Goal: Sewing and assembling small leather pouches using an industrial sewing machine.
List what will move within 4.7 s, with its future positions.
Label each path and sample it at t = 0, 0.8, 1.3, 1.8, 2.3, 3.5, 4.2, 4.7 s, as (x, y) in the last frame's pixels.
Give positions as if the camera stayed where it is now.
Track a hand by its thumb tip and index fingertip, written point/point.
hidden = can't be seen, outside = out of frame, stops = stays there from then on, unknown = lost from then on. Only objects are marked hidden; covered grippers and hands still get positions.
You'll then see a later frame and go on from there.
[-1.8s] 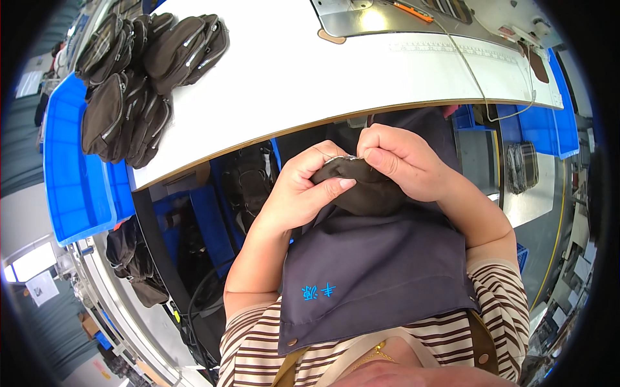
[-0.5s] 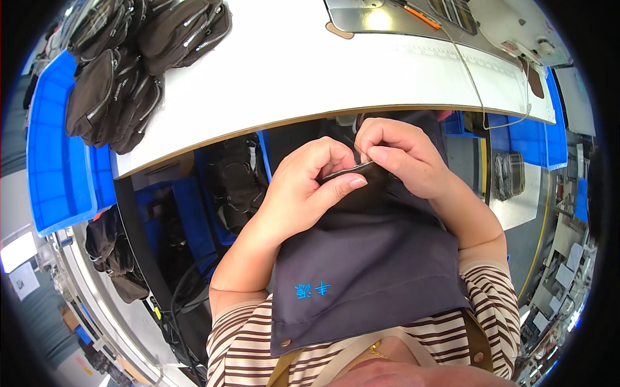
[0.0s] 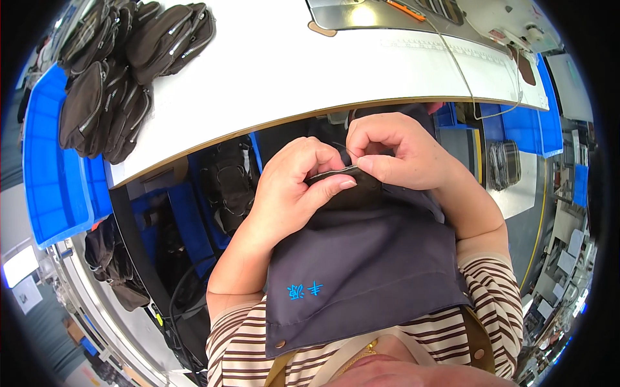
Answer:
dark brown zippered pouch: (351, 189) (347, 187) (338, 174) (332, 144) (326, 140) (148, 127) (87, 104) (87, 104)
orange-handled thread snips: (406, 10) (406, 10) (406, 10) (401, 4) (359, 56) (387, 35) (414, 40) (449, 41)
dark brown zippered pouch: (162, 39) (162, 39) (162, 39) (162, 39) (162, 39) (162, 39) (162, 39) (184, 26)
left hand: (352, 186)/(333, 174) (346, 184)/(326, 169) (327, 166)/(308, 150) (300, 140)/(302, 136) (284, 132)/(287, 128) (104, 202)/(104, 170) (98, 147)/(98, 136) (172, 33)/(162, 23)
right hand: (360, 164)/(361, 166) (358, 137)/(356, 144) (355, 168)/(356, 163) (405, 15)/(403, 2) (371, 57)/(361, 50) (396, 36)/(393, 28) (421, 39)/(418, 29) (445, 47)/(443, 37)

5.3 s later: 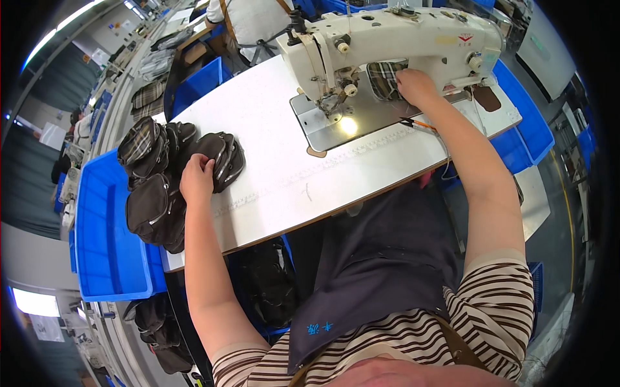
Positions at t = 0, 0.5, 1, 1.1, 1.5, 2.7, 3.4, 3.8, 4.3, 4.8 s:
plaid fabric panel: (387, 80) (362, 145) (310, 161) (310, 161) (310, 161) (310, 161) (310, 161) (311, 161) (316, 150) (327, 152)
dark brown zippered pouch: (213, 157) (215, 155) (279, 160) (291, 186) (342, 254) hidden (314, 251) (304, 247) (295, 187) (299, 171)
left hand: (210, 161)/(205, 164) (200, 147)/(195, 150) (301, 190)/(295, 186) (296, 193)/(273, 182) (332, 233)/(325, 245) (343, 231)/(334, 236) (310, 240)/(312, 237) (290, 225)/(296, 223) (308, 152)/(304, 153) (304, 128)/(303, 133)
right hand: (397, 83)/(401, 83) (378, 156)/(376, 146) (301, 167)/(290, 150) (311, 183)/(297, 167) (342, 249)/(339, 248) (341, 255)/(340, 249) (324, 249)/(326, 242) (336, 167)/(326, 156) (334, 171)/(317, 150) (337, 158)/(327, 148)

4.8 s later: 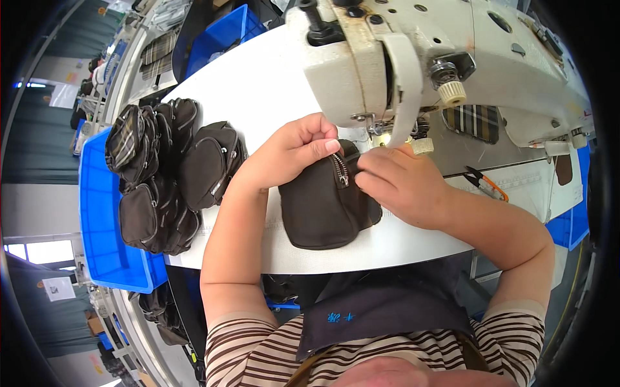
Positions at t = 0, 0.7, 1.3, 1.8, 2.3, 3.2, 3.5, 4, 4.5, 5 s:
plaid fabric panel: (360, 189) (356, 167) (351, 170) (354, 171) hidden hidden hidden hidden hidden hidden
dark brown zippered pouch: (320, 198) (328, 198) (320, 202) (321, 204) (321, 199) (323, 198) (323, 198) (325, 199) (333, 178) (337, 162)
left hand: (336, 146)/(335, 148) (339, 146)/(325, 141) (337, 162)/(329, 156) (338, 162)/(331, 157) (344, 149)/(333, 149) (341, 147)/(339, 146) (340, 149)/(334, 144) (343, 153)/(337, 145) (341, 121)/(339, 114) (348, 107)/(350, 95)
right hand: (372, 195)/(363, 181) (380, 207)/(367, 196) (378, 218)/(370, 206) (372, 222)/(361, 209) (371, 219)/(363, 203) (373, 215)/(363, 199) (377, 223)/(369, 207) (377, 224)/(372, 207) (378, 193)/(369, 168) (381, 178)/(375, 155)

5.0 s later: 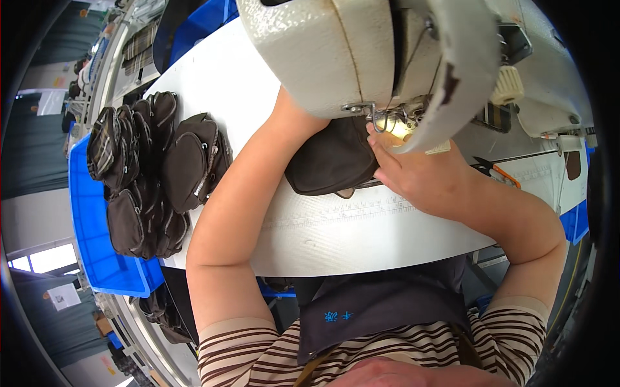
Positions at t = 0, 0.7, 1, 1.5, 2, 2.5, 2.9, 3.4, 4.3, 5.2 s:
dark brown zippered pouch: (332, 151) (324, 141) (324, 139) (323, 130) (323, 128) (323, 125) (320, 122) (316, 120) (310, 110) (316, 122)
left hand: (343, 88)/(345, 74) (336, 161)/(355, 130) (347, 167)/(366, 137) (356, 160)/(362, 125) (347, 150)/(364, 132) (356, 146)/(367, 132) (353, 141)/(361, 122) (357, 136)/(361, 125) (353, 127)/(356, 120) (333, 151)/(347, 118)
right hand: (383, 169)/(375, 142) (394, 167)/(375, 149) (397, 174)/(380, 154) (385, 172)/(385, 154) (382, 181)/(377, 160) (382, 183)/(374, 157) (376, 179)/(373, 149) (375, 170)/(372, 139) (379, 169)/(375, 137) (369, 177)/(354, 136)

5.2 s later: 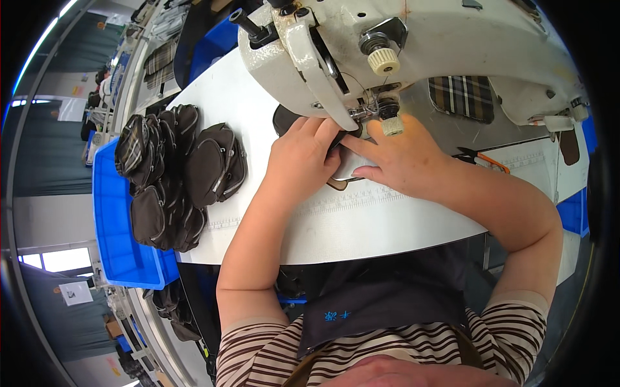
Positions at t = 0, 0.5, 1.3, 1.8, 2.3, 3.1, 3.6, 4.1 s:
dark brown zippered pouch: (315, 128) (311, 127) (312, 127) (310, 127) (306, 129) (312, 138) (313, 146) (317, 152)
left hand: (331, 153)/(341, 123) (335, 149)/(348, 137) (341, 154)/(357, 140) (343, 145)/(357, 130) (344, 142)/(355, 124) (342, 148)/(347, 136) (348, 144)/(356, 132) (349, 143)/(352, 126)
right hand: (364, 175)/(348, 138) (360, 181)/(361, 151) (380, 151)/(375, 141) (387, 154)/(368, 138) (390, 145)/(370, 128) (381, 161)/(368, 147) (383, 159)/(371, 149) (388, 156)/(375, 149)

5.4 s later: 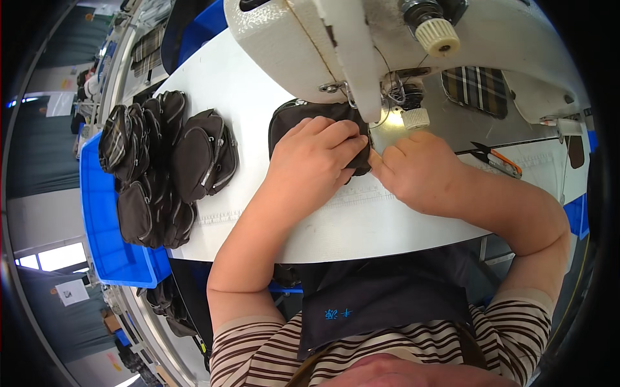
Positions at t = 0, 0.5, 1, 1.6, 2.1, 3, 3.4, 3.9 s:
dark brown zippered pouch: (319, 137) (318, 140) (317, 140) (319, 133) (313, 120) (313, 111) (309, 112) (313, 118)
left hand: (343, 166)/(362, 143) (343, 165)/(366, 142) (347, 168)/(370, 142) (347, 165)/(367, 131) (346, 142)/(359, 114) (348, 118)/(348, 98) (344, 119)/(341, 106) (342, 122)/(352, 104)
right hand: (394, 173)/(387, 162) (389, 184)/(388, 179) (393, 186)/(388, 178) (395, 172)/(381, 159) (391, 153)/(377, 138) (368, 113)/(381, 114) (360, 130)/(370, 127) unknown

